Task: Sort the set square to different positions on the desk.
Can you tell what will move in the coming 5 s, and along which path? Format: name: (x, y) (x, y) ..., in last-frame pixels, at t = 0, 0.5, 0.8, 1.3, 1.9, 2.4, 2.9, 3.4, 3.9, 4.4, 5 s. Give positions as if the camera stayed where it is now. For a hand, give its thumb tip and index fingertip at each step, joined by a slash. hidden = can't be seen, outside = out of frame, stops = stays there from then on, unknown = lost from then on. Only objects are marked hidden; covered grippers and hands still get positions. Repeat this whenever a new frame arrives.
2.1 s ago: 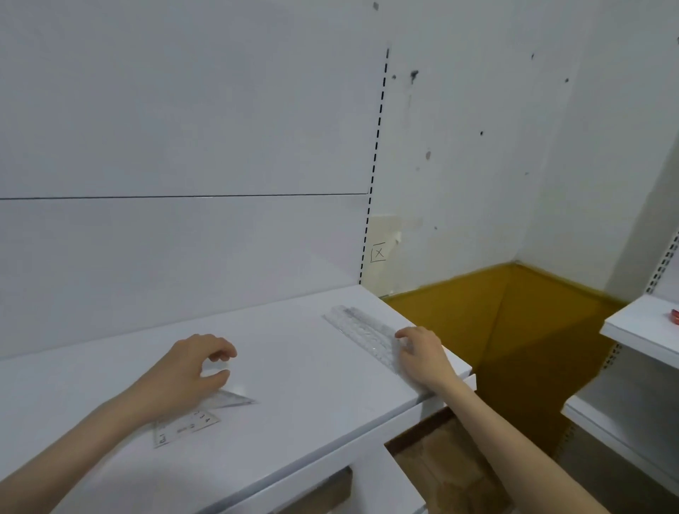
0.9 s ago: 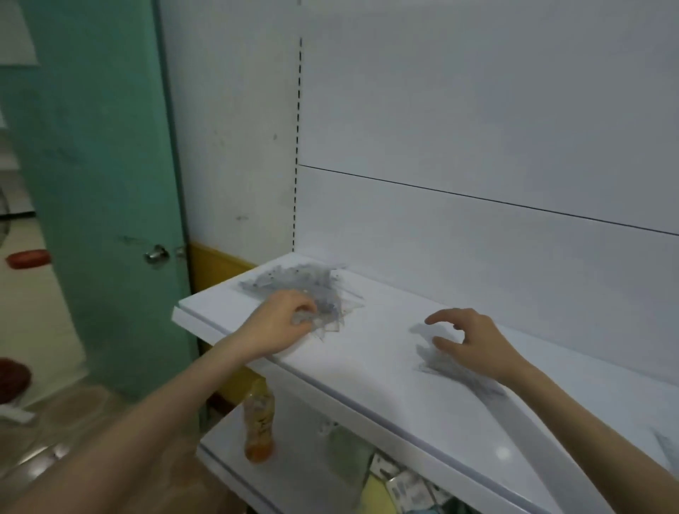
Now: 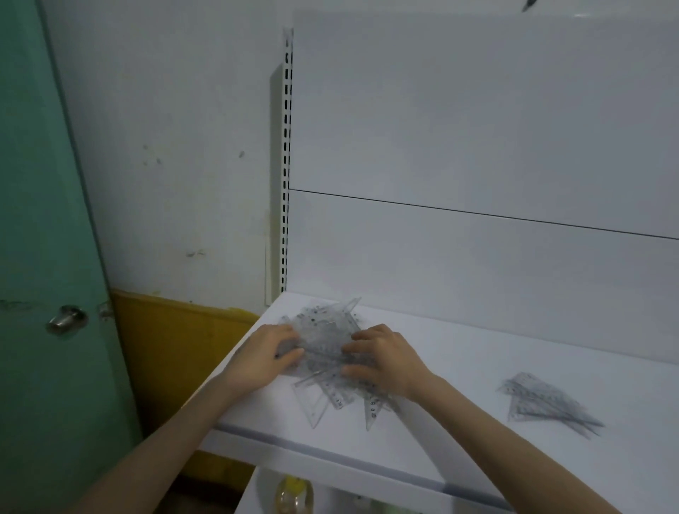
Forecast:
clear narrow set square: hidden (348, 340) (362, 332) (484, 326) outside outside outside hidden hidden hidden hidden
clear isosceles set square: hidden (311, 340) (316, 330) (409, 334) (661, 388) (667, 396) outside (614, 415) (532, 394) (540, 390) hidden
left hand: (304, 350)/(303, 346) (301, 334)/(290, 339) (300, 318)/(292, 339) (387, 310)/(396, 324) (644, 367)/(657, 381) (652, 386)/(664, 397) outside (571, 389)/(586, 397) (441, 382)/(446, 385) (397, 358)/(399, 357) (299, 360)/(305, 336)
right hand: (338, 368)/(344, 351) (367, 350)/(376, 354) (382, 334)/(385, 340) (508, 340)/(509, 350) outside outside outside (654, 391)/(641, 397) (578, 389)/(567, 390) (557, 352)/(533, 348) (371, 347)/(377, 335)

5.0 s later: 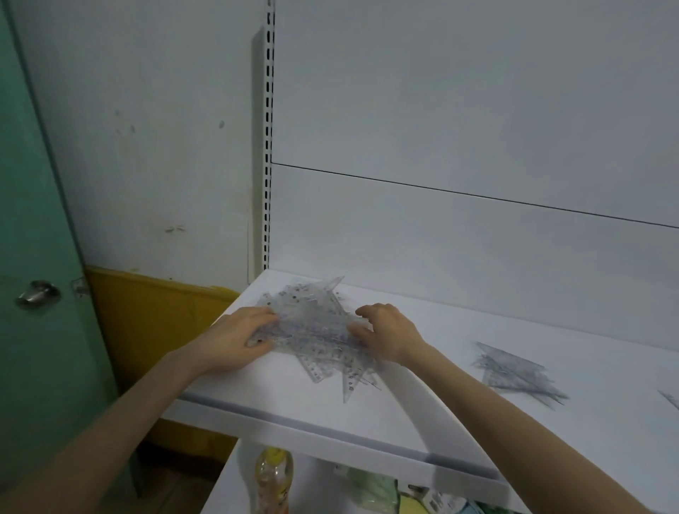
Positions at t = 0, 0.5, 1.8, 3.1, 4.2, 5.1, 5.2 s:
clear straight ruler: (316, 337) (337, 320) (622, 361) outside hidden hidden hidden
clear isosceles set square: hidden (286, 321) (521, 328) outside (543, 371) (517, 362) (517, 362)
left hand: (279, 335)/(285, 311) (281, 329)/(287, 312) (497, 339)/(511, 302) outside (433, 382)/(430, 355) (278, 349)/(289, 323) (280, 343)/(289, 326)
right hand: (351, 322)/(358, 311) (376, 309)/(378, 317) (675, 384)/outside outside (543, 364)/(527, 361) (354, 326)/(349, 318) (340, 326)/(338, 314)

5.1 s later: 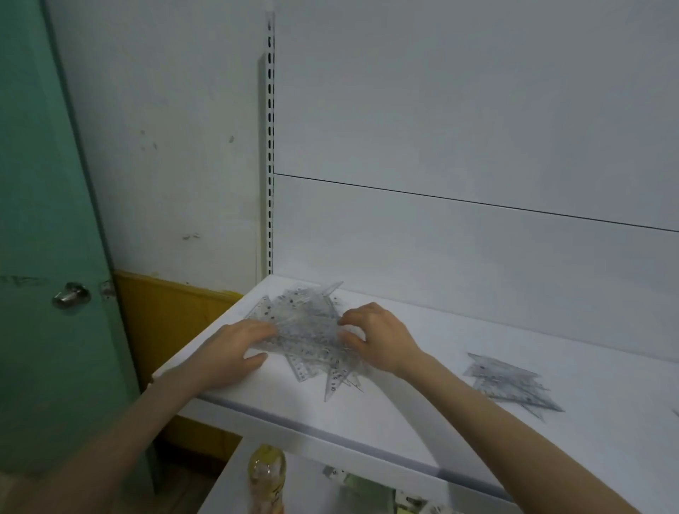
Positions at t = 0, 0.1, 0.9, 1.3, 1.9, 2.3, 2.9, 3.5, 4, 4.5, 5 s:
clear straight ruler: hidden hidden (349, 319) (399, 315) (632, 358) outside outside hidden hidden hidden hidden
clear straight ruler: hidden hidden hidden (326, 334) (504, 340) outside outside outside outside hidden hidden
left hand: (268, 348)/(281, 324) (271, 343)/(281, 327) (274, 348)/(276, 351) (305, 341)/(313, 334) (482, 345)/(481, 325) outside outside outside outside (622, 386)/(632, 377) (293, 358)/(302, 351)
right hand: (340, 329)/(338, 321) (327, 328)/(328, 317) (383, 321)/(387, 325) (455, 332)/(443, 337) outside/(678, 374) outside outside outside outside outside (388, 328)/(381, 320)

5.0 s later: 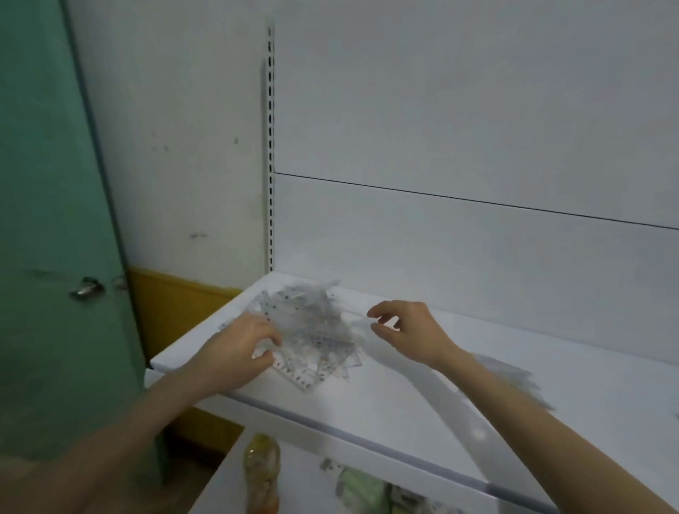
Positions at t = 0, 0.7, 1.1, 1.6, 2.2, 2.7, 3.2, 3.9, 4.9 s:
clear straight ruler: hidden (319, 330) (349, 324) (394, 324) (675, 392) outside outside outside hidden
clear ruler with bold numbers: (286, 371) (286, 371) (286, 367) (320, 331) (534, 346) outside outside outside hidden
left hand: (278, 349)/(287, 342) (254, 352)/(270, 338) (260, 354)/(262, 348) (291, 326)/(302, 327) (515, 372)/(553, 358) outside outside outside (643, 371)/(640, 359)
right hand: (374, 322)/(368, 315) (335, 333)/(341, 322) (378, 325)/(367, 308) (428, 337)/(433, 326) outside outside outside outside outside

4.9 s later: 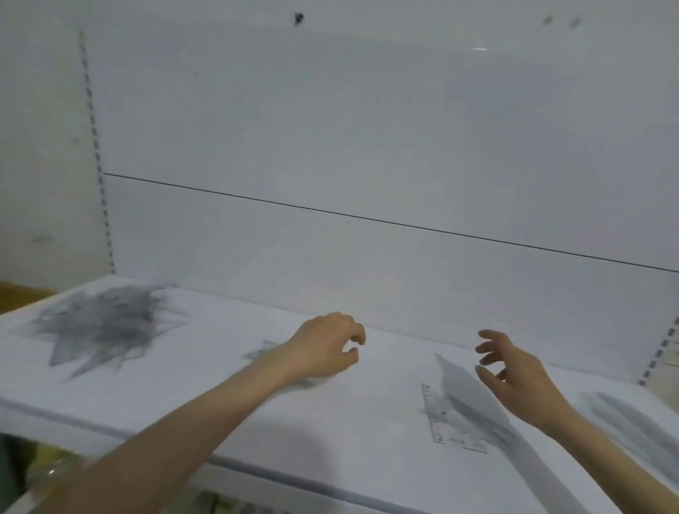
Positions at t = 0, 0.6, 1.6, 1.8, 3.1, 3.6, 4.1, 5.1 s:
clear straight ruler: hidden (118, 327) (138, 329) (156, 333) (193, 329) (184, 317) (303, 340) (652, 443)
clear narrow set square: hidden hidden (39, 335) (52, 335) (94, 316) (109, 287) (228, 308) (504, 393)
left hand: (359, 341)/(366, 333) (8, 326)/(48, 304) (34, 354)/(64, 327) (47, 354)/(72, 328) (90, 326)/(103, 299) (103, 297)/(111, 274) (226, 320)/(237, 299) (509, 407)/(499, 375)
right hand: (477, 369)/(476, 337) (117, 324)/(145, 313) (158, 345)/(166, 323) (185, 347)/(188, 332) (235, 357)/(244, 346) (228, 344)/(236, 333) (335, 376)/(353, 371) outside

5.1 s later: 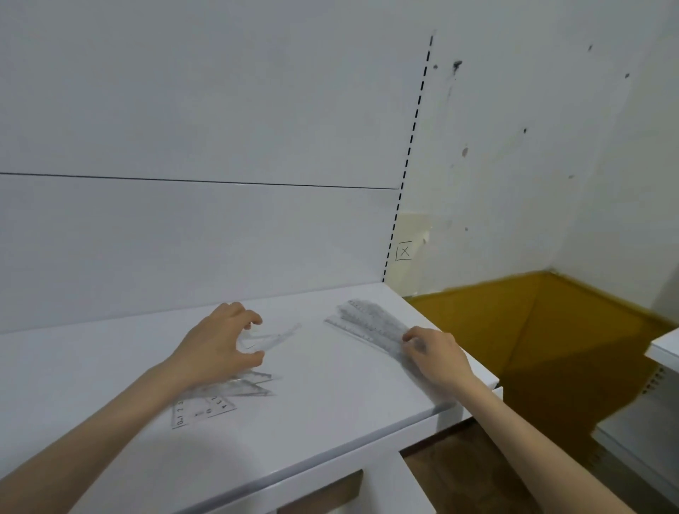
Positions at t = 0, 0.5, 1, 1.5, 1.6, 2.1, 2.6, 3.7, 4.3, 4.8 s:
clear narrow set square: (263, 339) (248, 344) (220, 372) (205, 372) hidden hidden hidden hidden hidden hidden
left hand: (264, 353)/(264, 321) (249, 363)/(261, 318) (72, 412)/(98, 367) (0, 420)/(18, 392) outside outside outside outside unknown
right hand: (405, 338)/(403, 336) (275, 356)/(265, 323) (242, 359)/(230, 359) (212, 347)/(189, 338) (165, 354)/(141, 345) outside outside outside outside outside

